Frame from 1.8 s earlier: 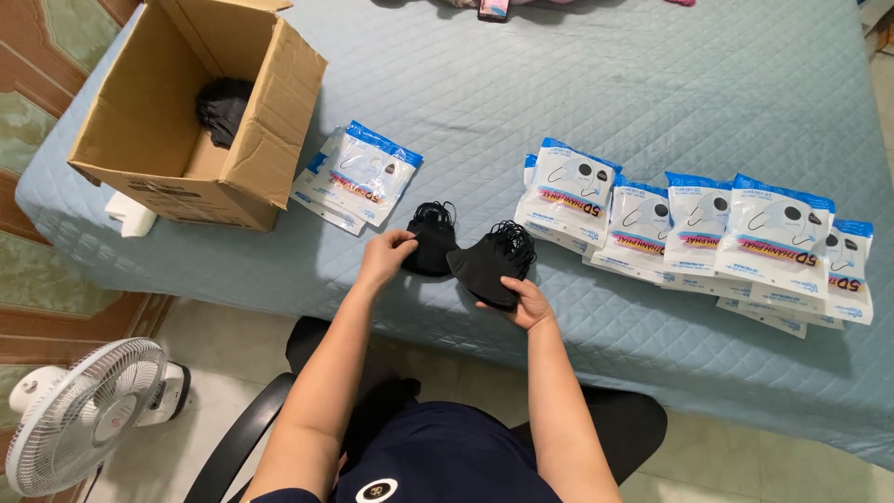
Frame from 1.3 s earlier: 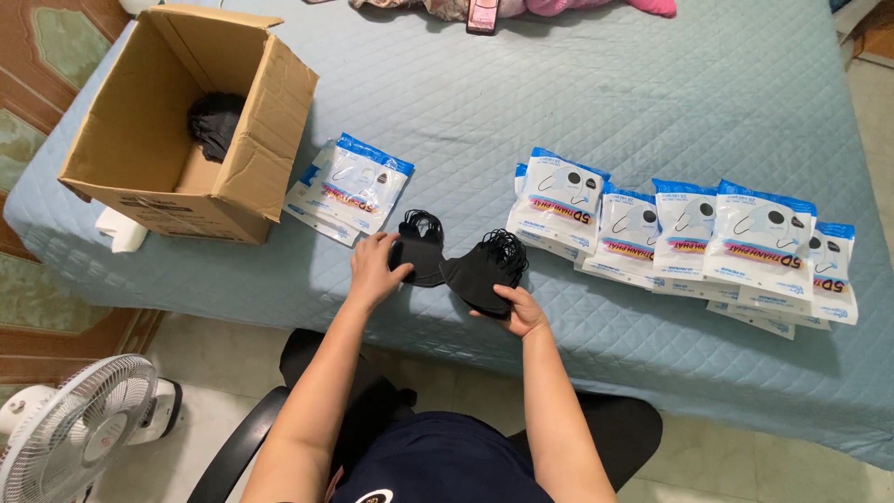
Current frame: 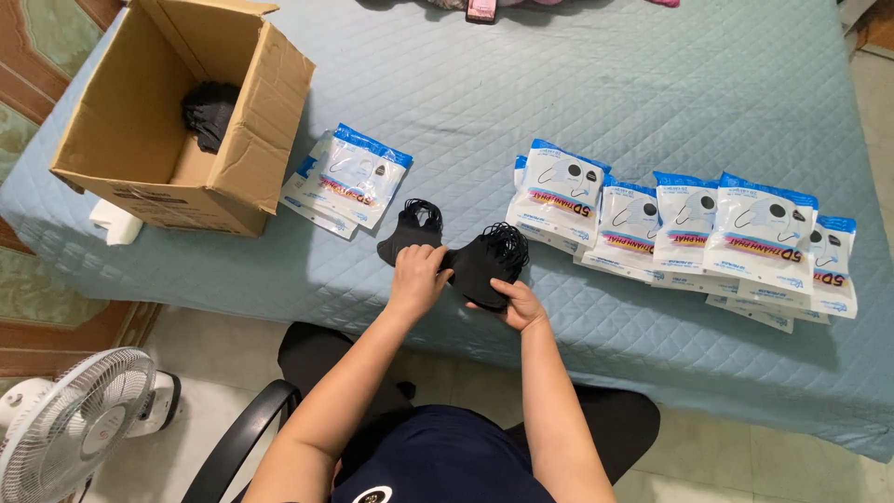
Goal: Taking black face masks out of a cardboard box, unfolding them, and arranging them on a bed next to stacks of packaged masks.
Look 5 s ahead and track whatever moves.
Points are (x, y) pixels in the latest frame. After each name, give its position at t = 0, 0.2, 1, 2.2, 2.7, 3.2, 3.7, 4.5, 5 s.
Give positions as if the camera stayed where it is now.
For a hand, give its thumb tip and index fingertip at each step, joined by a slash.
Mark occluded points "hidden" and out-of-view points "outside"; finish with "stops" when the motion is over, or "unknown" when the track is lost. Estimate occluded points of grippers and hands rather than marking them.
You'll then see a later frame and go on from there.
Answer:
black face mask: hidden hidden hidden hidden hidden (470, 267) (419, 238) (420, 241) (409, 236)
left hand: (450, 271)/(445, 251) (445, 267)/(445, 260) (383, 249)/(382, 242) (454, 275)/(452, 248) (456, 282)/(448, 259) (445, 265)/(448, 256) (388, 238)/(388, 230) (422, 246)/(414, 230) (453, 268)/(447, 250)

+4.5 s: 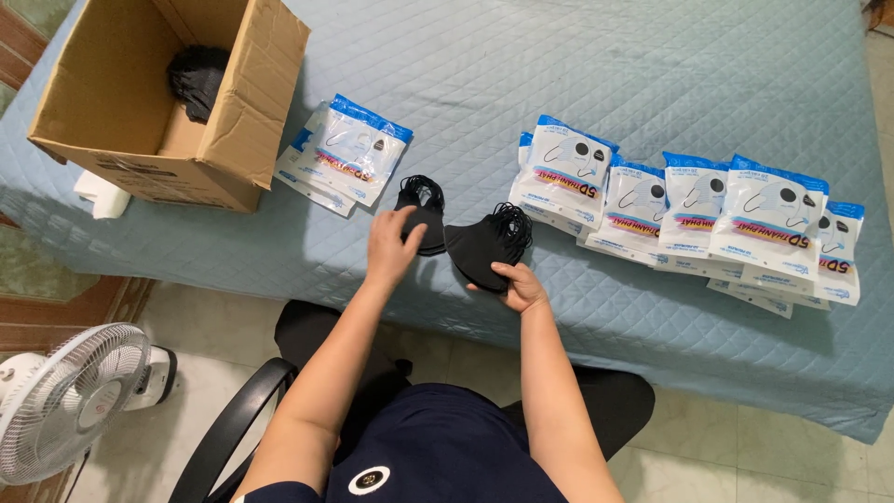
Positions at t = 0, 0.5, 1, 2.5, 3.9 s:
black face mask: hidden hidden (447, 222) (407, 213) hidden
left hand: (422, 226)/(414, 208) (454, 249)/(448, 230) (421, 216)/(422, 203) (452, 245)/(451, 231) (411, 167)/(412, 155)

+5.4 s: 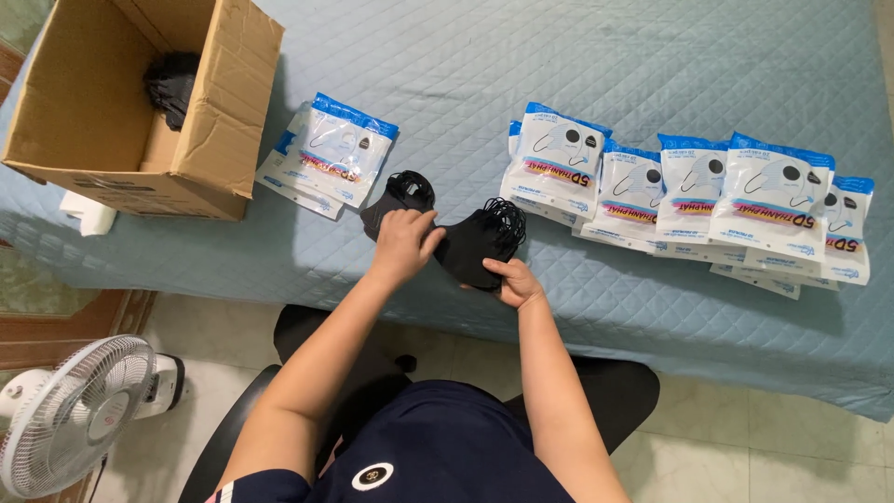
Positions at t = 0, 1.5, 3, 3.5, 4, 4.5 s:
stack of black face masks: (479, 246) (482, 245) (490, 244) (481, 244) (482, 243) (455, 228)
black face mask: hidden hidden (449, 236) (406, 215) stops
left hand: (444, 230)/(436, 216) (374, 219)/(375, 211) (418, 230)/(423, 218) (374, 215)/(372, 204) (416, 251)/(384, 189) (416, 256)/(391, 189)
right hand: (480, 262)/(468, 246) (487, 258)/(477, 242) (483, 256)/(470, 247) (485, 255)/(472, 243) (488, 254)/(474, 241) (456, 240)/(449, 226)

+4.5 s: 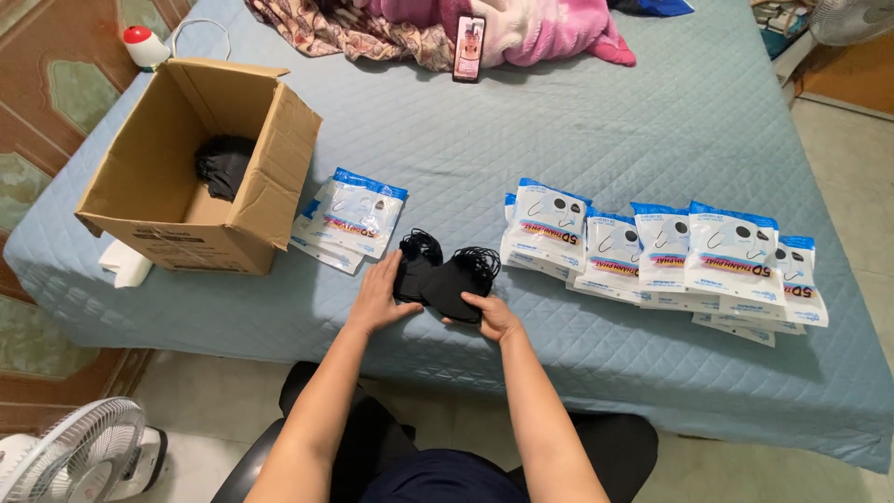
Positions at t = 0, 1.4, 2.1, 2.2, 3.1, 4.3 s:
stack of black face masks: (458, 285) (456, 296) (487, 314) (486, 313) (481, 314) (480, 294)
left hand: (423, 310)/(402, 249) (414, 309)/(383, 254) (411, 316)/(371, 277) (411, 318)/(372, 278) (414, 318)/(372, 276) (439, 242)/(433, 215)
right hand: (459, 295)/(451, 284) (460, 303)/(452, 292) (489, 325)/(479, 311) (488, 325)/(479, 309) (485, 324)/(478, 307) (493, 301)/(481, 289)

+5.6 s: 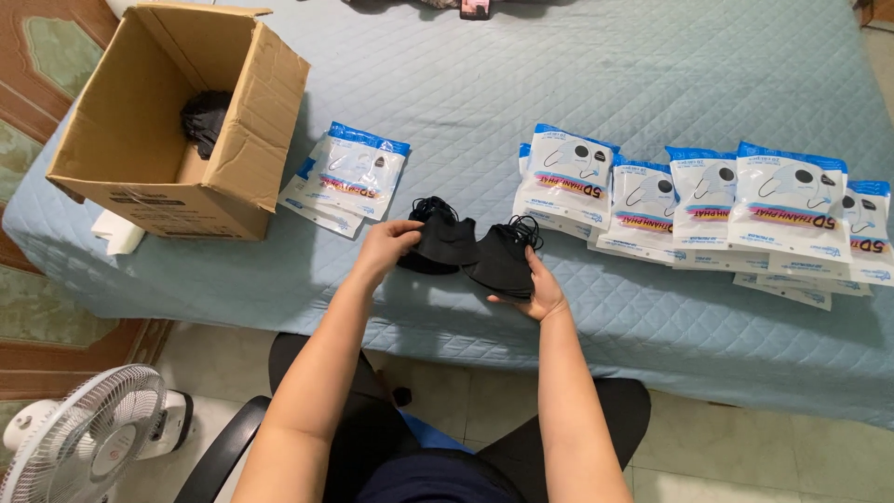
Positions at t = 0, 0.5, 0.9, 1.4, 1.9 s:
black face mask: (446, 239) (427, 243) (436, 243) stops
left hand: (419, 236)/(421, 226) (394, 240)/(398, 229) (434, 251)/(425, 235) (435, 202)/(440, 188) (431, 254)/(444, 254)

